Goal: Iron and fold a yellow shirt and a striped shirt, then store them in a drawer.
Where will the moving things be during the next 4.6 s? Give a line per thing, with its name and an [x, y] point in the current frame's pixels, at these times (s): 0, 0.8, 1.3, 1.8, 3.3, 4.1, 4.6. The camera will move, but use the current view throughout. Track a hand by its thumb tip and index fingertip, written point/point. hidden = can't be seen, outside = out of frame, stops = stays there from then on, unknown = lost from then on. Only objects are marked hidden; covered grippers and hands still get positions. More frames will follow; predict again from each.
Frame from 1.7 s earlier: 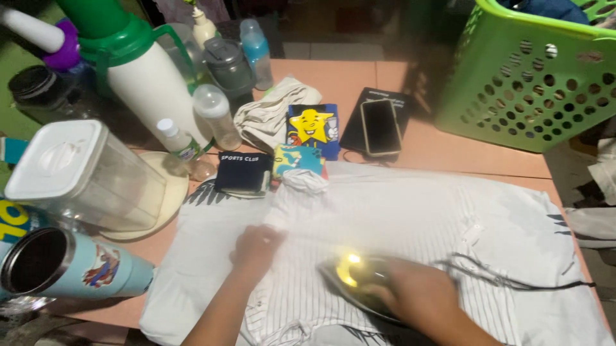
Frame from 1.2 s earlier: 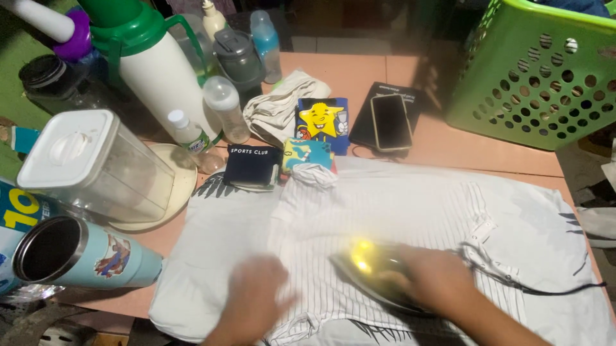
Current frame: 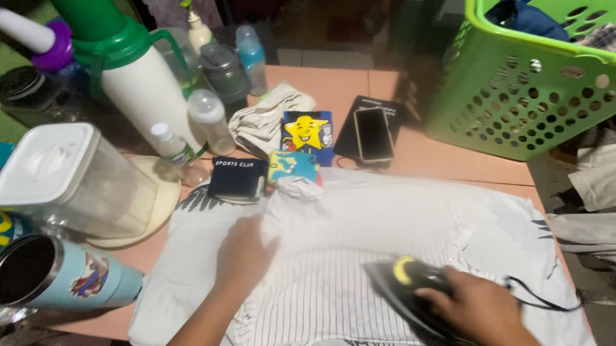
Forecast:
black clothes iron: [425, 300] [365, 192] [375, 181] [481, 175] [550, 208] [545, 216] [545, 216]
white striped shirt: [356, 269] [349, 257] [349, 257] [349, 257] [349, 257] [353, 258] [377, 264]
left hand: [276, 241]/[258, 224] [254, 204]/[253, 202] [253, 204]/[251, 201] [255, 207]/[254, 205] [245, 303]/[239, 274] [213, 306]/[234, 283] [172, 189]/[187, 165]
right hand: [423, 292]/[442, 283] [366, 231]/[363, 212] [349, 218]/[357, 205] [429, 184]/[444, 183] [482, 236]/[507, 198] [491, 304]/[483, 292] [589, 208]/[578, 201]

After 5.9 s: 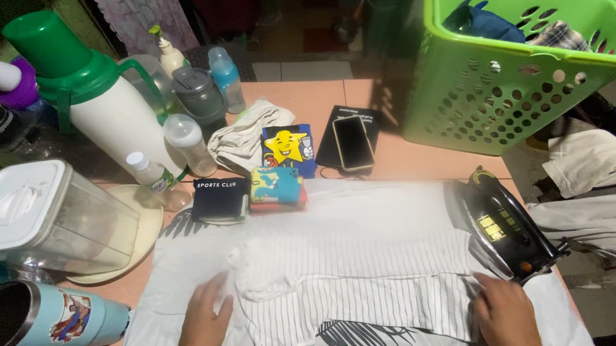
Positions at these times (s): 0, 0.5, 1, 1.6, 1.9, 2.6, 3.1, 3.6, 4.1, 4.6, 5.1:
white striped shirt: [356, 284] [357, 281] [356, 289] [350, 291] stops
left hand: [231, 301]/[225, 278] [237, 302]/[221, 277] [229, 297]/[231, 266] [299, 271]/[292, 243] [268, 253]/[264, 252] [260, 260]/[261, 245] [260, 317]/[271, 300] [246, 303]/[252, 290] [233, 316]/[250, 296] [240, 312]/[248, 278] [248, 277]/[238, 269]
right hand: [472, 300]/[470, 275] [480, 305]/[488, 303] [462, 294]/[476, 280] [383, 274]/[405, 236] [388, 275]/[409, 238] [388, 273]/[409, 238] [301, 313]/[294, 278] [271, 298]/[269, 295] [286, 303]/[279, 290] [277, 308]/[272, 284] [282, 278]/[286, 276]

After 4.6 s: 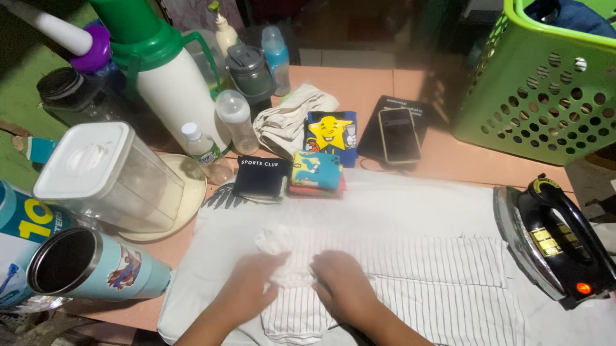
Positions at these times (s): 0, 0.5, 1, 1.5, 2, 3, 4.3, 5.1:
white striped shirt: [385, 285] [387, 287] [385, 285] [387, 283] [381, 259] [383, 258] [388, 264] [387, 260]
left hand: [276, 286]/[286, 256] [285, 255]/[276, 246] [266, 284]/[273, 271] [276, 327]/[292, 310] [278, 235]/[273, 228] [341, 269]/[337, 242] [288, 249]/[297, 243] [293, 251]/[273, 238]
right hand: [314, 288]/[310, 264] [320, 260]/[324, 260] [364, 317]/[362, 282] [480, 344]/[471, 321] [496, 252]/[502, 246] [354, 285]/[359, 249] [326, 264]/[323, 232] [303, 280]/[311, 239]

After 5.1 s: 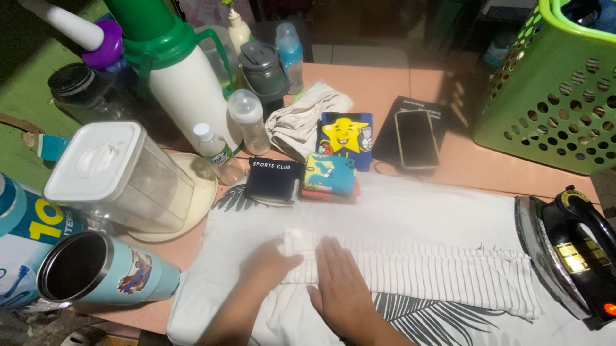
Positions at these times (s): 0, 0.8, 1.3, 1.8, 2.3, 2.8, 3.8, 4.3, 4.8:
white striped shirt: [399, 272] [439, 276] [436, 272] [432, 270] [429, 271] [427, 271] [453, 277] [452, 277] [426, 283]
left hand: [302, 259]/[281, 243] [367, 264]/[365, 253] [356, 256]/[343, 231] [349, 258]/[338, 226] [350, 259]/[341, 231] [338, 252]/[318, 230] [401, 246]/[399, 230] [408, 249]/[402, 238] [418, 252]/[411, 255]
right hand: [312, 290]/[321, 248] [342, 292]/[343, 279] [334, 291]/[355, 297] [324, 292]/[321, 267] [373, 294]/[370, 266] [340, 299]/[362, 254] [407, 277]/[411, 270] [414, 285]/[433, 285] [427, 292]/[443, 283]

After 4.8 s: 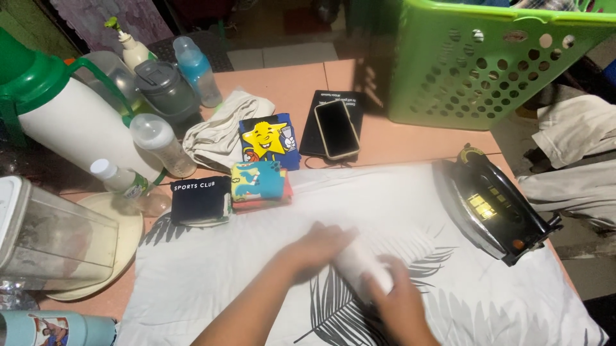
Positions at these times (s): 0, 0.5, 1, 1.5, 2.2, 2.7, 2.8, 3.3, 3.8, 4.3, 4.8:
white striped shirt: [364, 266] [377, 258] [386, 246] [388, 235] [379, 249] [359, 213] [356, 208] [333, 221] [296, 207] [299, 189] [325, 179]
left hand: [348, 239]/[346, 243] [366, 242]/[352, 244] [360, 223]/[355, 237] [376, 229]/[374, 241] [384, 238]/[367, 228] [363, 207]/[324, 195] [352, 200]/[332, 202] [295, 208]/[300, 215] [263, 191]/[265, 194] [271, 176]/[273, 183] [250, 192]/[254, 202]
right hand: [365, 275]/[380, 261] [379, 258]/[390, 256] [390, 250]/[396, 227] [390, 230]/[393, 208] [390, 229]/[390, 223] [354, 193]/[356, 181] [354, 186]/[357, 175] [337, 184]/[331, 194] [303, 179]/[303, 185] [309, 166]/[307, 162] [334, 153]/[350, 164]

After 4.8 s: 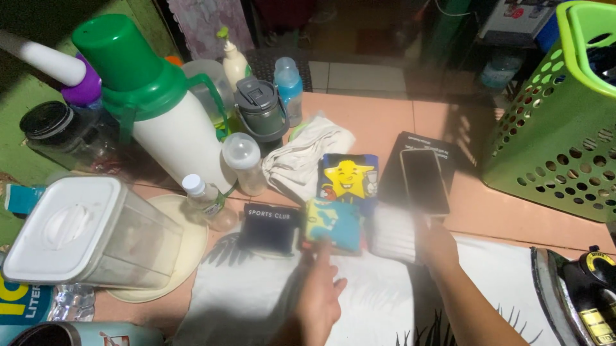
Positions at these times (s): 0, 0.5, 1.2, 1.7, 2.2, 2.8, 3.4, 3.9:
white striped shirt: [396, 233] [395, 234] [417, 243] [420, 244] [410, 250] [369, 257] [345, 344] outside
folded teal, yellow and coral clothes: [333, 226] [334, 228] [334, 232] [335, 242] [340, 272] [311, 296] outside outside
left hand: [325, 241]/[320, 246] [330, 219]/[328, 230] [329, 230]/[329, 228] [325, 241]/[325, 236] [324, 268]/[340, 266] [290, 298]/[312, 287] outside outside
right hand: [419, 212]/[428, 224] [402, 220]/[406, 222] [427, 224]/[408, 223] [443, 226]/[419, 223] [435, 242]/[419, 234] [379, 245]/[371, 222] outside/[340, 320] outside

